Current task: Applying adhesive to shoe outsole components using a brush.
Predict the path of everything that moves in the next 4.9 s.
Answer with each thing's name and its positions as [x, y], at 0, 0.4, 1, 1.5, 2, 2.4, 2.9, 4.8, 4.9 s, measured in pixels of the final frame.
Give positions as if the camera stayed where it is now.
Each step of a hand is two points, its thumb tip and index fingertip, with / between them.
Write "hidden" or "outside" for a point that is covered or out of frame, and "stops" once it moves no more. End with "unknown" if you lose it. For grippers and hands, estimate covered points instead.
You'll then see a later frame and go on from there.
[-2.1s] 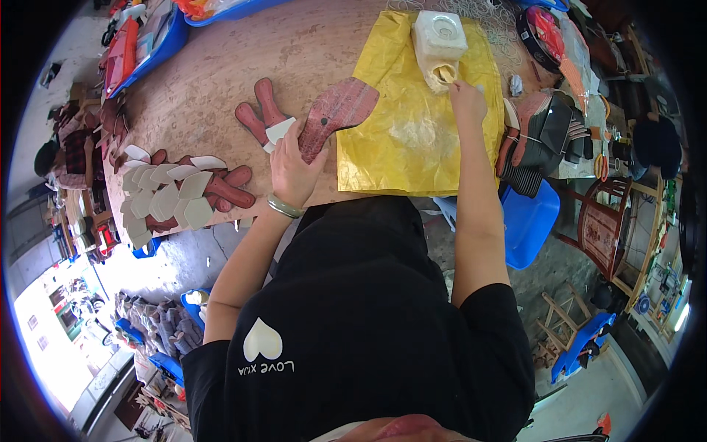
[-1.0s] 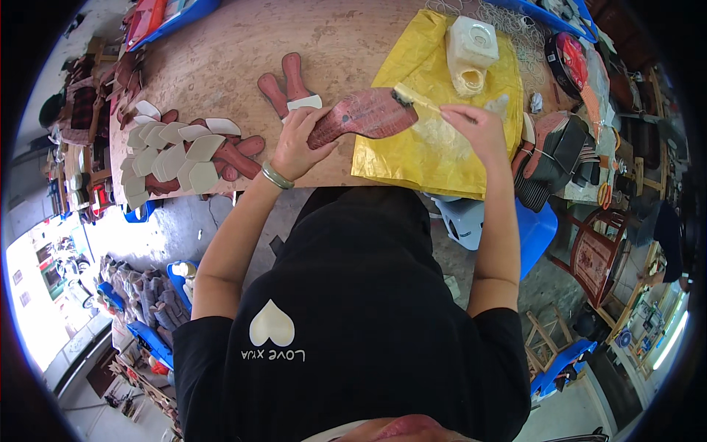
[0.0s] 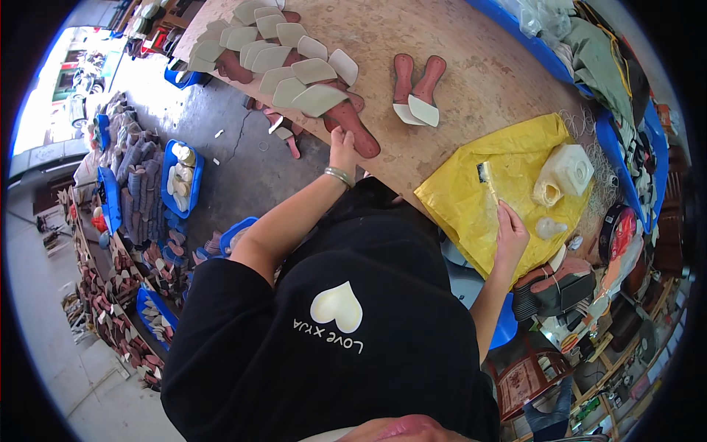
yellow-handled glue brush: [489, 186] [494, 191] [540, 218] [550, 217] [546, 202] [505, 183] [541, 179] [484, 199] [476, 204]
reddish shoe sole with white toe pad: [426, 88] [426, 88] [421, 90] [448, 84] [483, 164] [481, 177] [473, 176] [449, 136] [445, 133]
left hand: [351, 132]/[345, 124] [350, 110]/[352, 123] [418, 90]/[428, 93] [441, 70]/[448, 59] [471, 175]/[476, 172] [470, 186]/[475, 184] [463, 178]/[462, 183] [416, 155]/[414, 121] [413, 154]/[408, 122]
right hand: [500, 210]/[500, 204] [504, 216]/[503, 211] [536, 238]/[536, 237] [547, 228]/[547, 228] [541, 215]/[538, 218] [504, 209]/[508, 205] [538, 197]/[540, 195] [503, 212]/[503, 208] [495, 219]/[495, 215]

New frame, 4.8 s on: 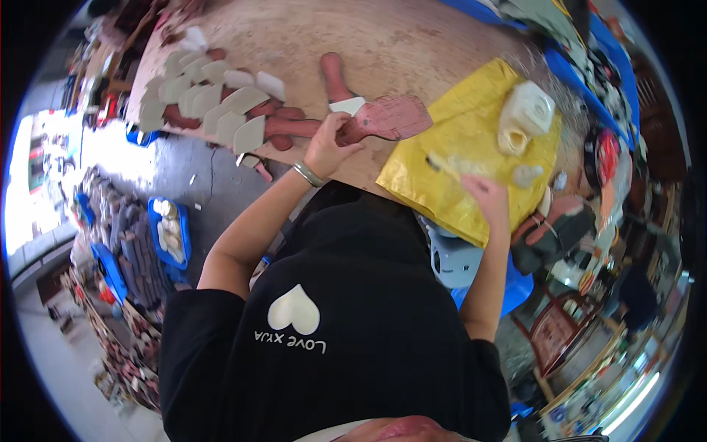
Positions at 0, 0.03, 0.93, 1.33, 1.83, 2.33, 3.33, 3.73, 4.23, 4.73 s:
yellow-handled glue brush: [445, 168] [439, 176] [449, 168] [461, 174] [517, 146] [507, 162] [514, 149] [522, 147] [520, 146] [483, 153]
reddish shoe sole with white toe pad: [381, 119] [377, 118] [293, 110] stops
reddish shoe sole with white toe pad: [337, 84] [337, 84] [337, 84] [332, 91] [432, 93] [433, 142] [435, 155] [442, 132] [444, 134] [433, 118]
left hand: [362, 147]/[349, 116] [359, 148]/[344, 119] [328, 123]/[322, 116] [342, 92]/[343, 83] [422, 105]/[423, 95] [430, 156]/[427, 152] [426, 160]/[425, 177] [418, 154]/[408, 123] [415, 151]/[413, 122] [407, 137]/[403, 109]
right hand: [468, 175]/[468, 170] [463, 184]/[462, 180] [464, 187]/[463, 181] [476, 197]/[476, 192] [519, 155]/[520, 156] [502, 178]/[504, 176] [512, 168]/[514, 165] [520, 158]/[521, 159] [517, 154]/[518, 155] [487, 180]/[489, 175]

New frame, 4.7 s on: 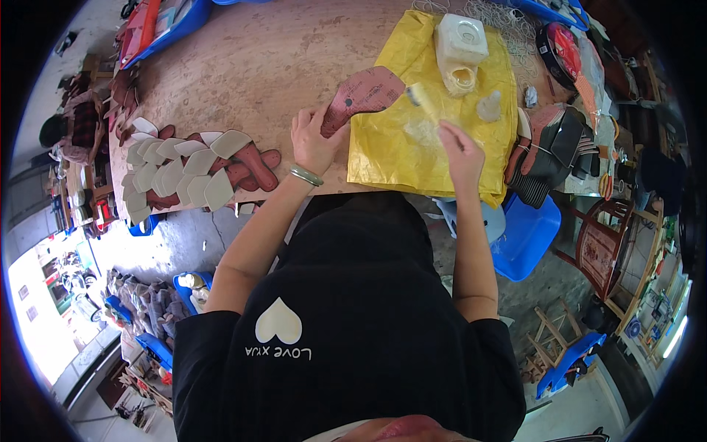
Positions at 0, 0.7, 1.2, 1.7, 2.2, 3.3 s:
yellow-handled glue brush: [426, 107] [383, 97] [420, 103] [374, 128] [342, 111] [368, 102]
reddish shoe sole with white toe pad: [360, 98] [371, 125] [353, 103] [340, 106] [319, 139] [245, 185]
left hand: [346, 128]/[329, 105] [342, 143]/[339, 113] [338, 135]/[323, 110] [334, 138]/[315, 115] [321, 161]/[294, 141] [263, 179]/[266, 176]
right hand: [442, 131]/[444, 124] [417, 107]/[416, 99] [441, 126]/[441, 119] [401, 148]/[401, 139] [371, 119]/[371, 110] [394, 119]/[393, 114]

